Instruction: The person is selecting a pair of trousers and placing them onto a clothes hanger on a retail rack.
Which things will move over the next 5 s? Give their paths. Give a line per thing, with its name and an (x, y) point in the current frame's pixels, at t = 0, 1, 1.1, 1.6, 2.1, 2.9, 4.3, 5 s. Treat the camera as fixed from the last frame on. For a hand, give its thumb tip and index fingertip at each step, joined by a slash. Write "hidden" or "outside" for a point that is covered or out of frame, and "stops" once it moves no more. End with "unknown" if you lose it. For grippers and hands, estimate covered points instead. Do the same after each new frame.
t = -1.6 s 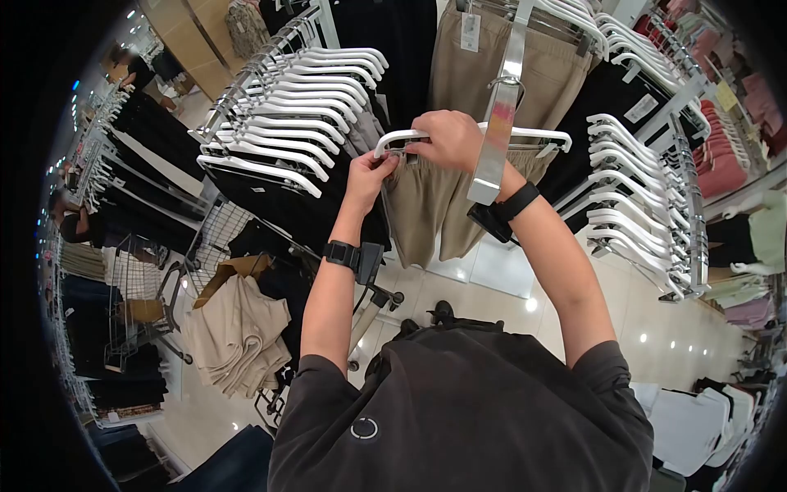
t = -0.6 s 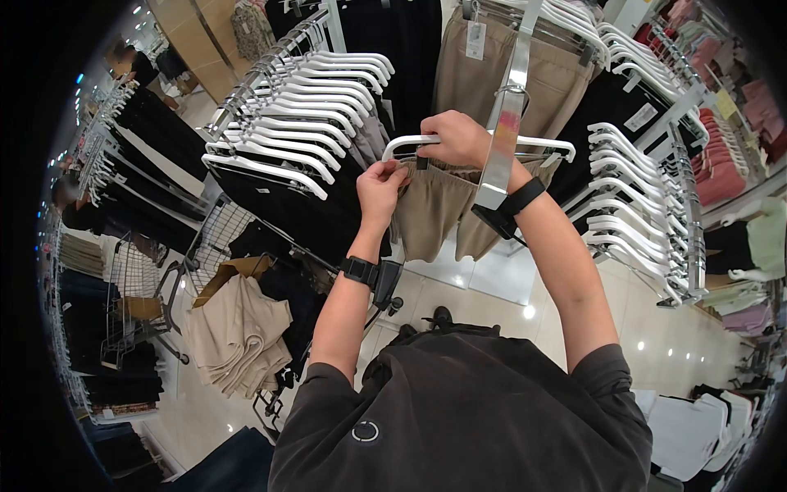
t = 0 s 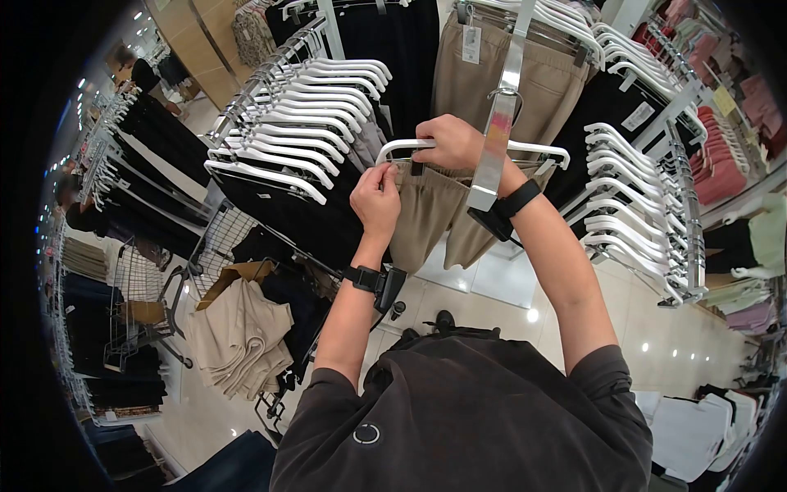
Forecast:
khaki trousers: (443, 212) (441, 210) (443, 206) (497, 210) (508, 220) (524, 221) (510, 225) (481, 200)
left hand: (392, 168)/(389, 165) (390, 159)/(385, 156) (387, 158)/(385, 154) (495, 188)/(504, 177) (533, 186)/(535, 169) (566, 184)/(564, 171) (561, 190)/(556, 177) (564, 219)/(580, 199)
right hand: (417, 159)/(426, 144) (439, 175)/(427, 142) (466, 196)/(456, 170) (546, 195)/(563, 189) (539, 188)/(560, 181) (561, 196)/(558, 196) (561, 200)/(552, 203) (550, 197)/(559, 195)

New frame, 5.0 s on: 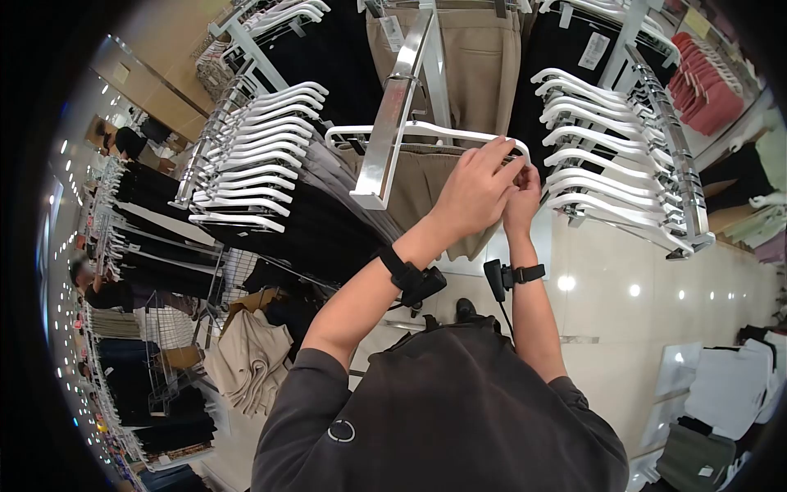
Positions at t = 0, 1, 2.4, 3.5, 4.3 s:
white clip hanger: (424, 128) (428, 129) (429, 123) (417, 130) (434, 83)
khaki trousers: (421, 191) (475, 209) (446, 192) (441, 199) (451, 167)
left hand: (510, 189)/(522, 160) (504, 153)/(491, 143) (359, 190)/(353, 179) (329, 144)/(326, 136) (358, 88)/(356, 95)
right hand: (503, 166)/(515, 161) (513, 165)/(511, 165) (503, 198)/(511, 197) (500, 163)/(525, 147) (519, 93)/(518, 96)

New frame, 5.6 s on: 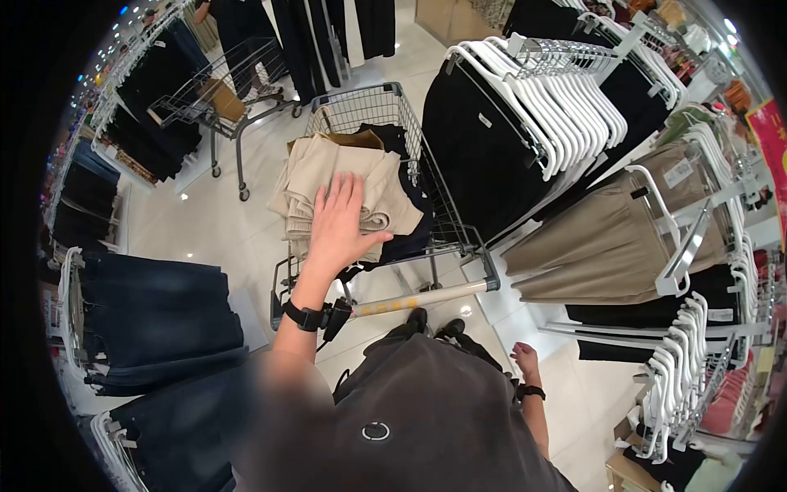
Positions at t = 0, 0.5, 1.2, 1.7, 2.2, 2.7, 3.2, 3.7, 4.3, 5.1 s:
beige elastic-waist trousers: (347, 184) (354, 192) (436, 374) (544, 427) (501, 422) (489, 428) (486, 405) (513, 460) (517, 436) (501, 430)
left hand: (383, 231)/(360, 175) (322, 177)/(312, 166) (355, 437)/(323, 396) (508, 442)/(531, 422) (451, 416)/(459, 403) (476, 400)/(484, 392) (471, 402)/(505, 397) (523, 466)/(536, 425) (523, 453)/(530, 420) (502, 423)/(509, 416)
right hand: (514, 345)/(515, 342) (504, 382)/(504, 380) (535, 375)/(531, 367) (555, 422)/(545, 403) (527, 448)/(519, 427) (490, 476)/(500, 453) (513, 456)/(517, 444) (525, 453)/(509, 436) (543, 428)/(537, 417) (509, 432)/(514, 418)

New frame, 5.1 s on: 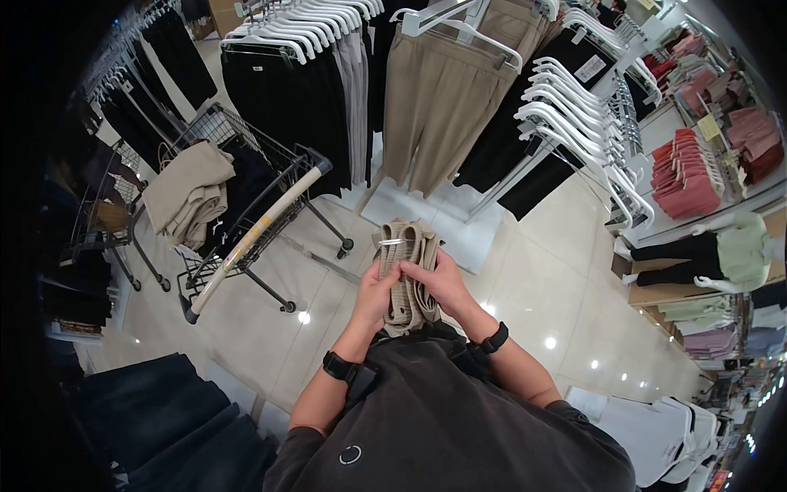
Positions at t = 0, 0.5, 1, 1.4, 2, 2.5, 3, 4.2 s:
beige elastic-waist trousers: (407, 273) (405, 271) (403, 284) (433, 312) (427, 290) (538, 294) (575, 305) (564, 263)
left hand: (396, 262)/(405, 254) (301, 257)/(309, 241) (326, 261)/(337, 244) (430, 285)/(438, 277) (400, 246)/(405, 232) (535, 290)/(538, 280) (511, 320)/(514, 305) (509, 194)/(505, 187)
right hand: (406, 263)/(406, 249) (521, 256)/(516, 251) (521, 288)/(528, 286) (454, 305)/(465, 264) (479, 344)/(478, 337) (550, 293)/(554, 262) (633, 280)/(623, 283) (632, 280)/(623, 282)

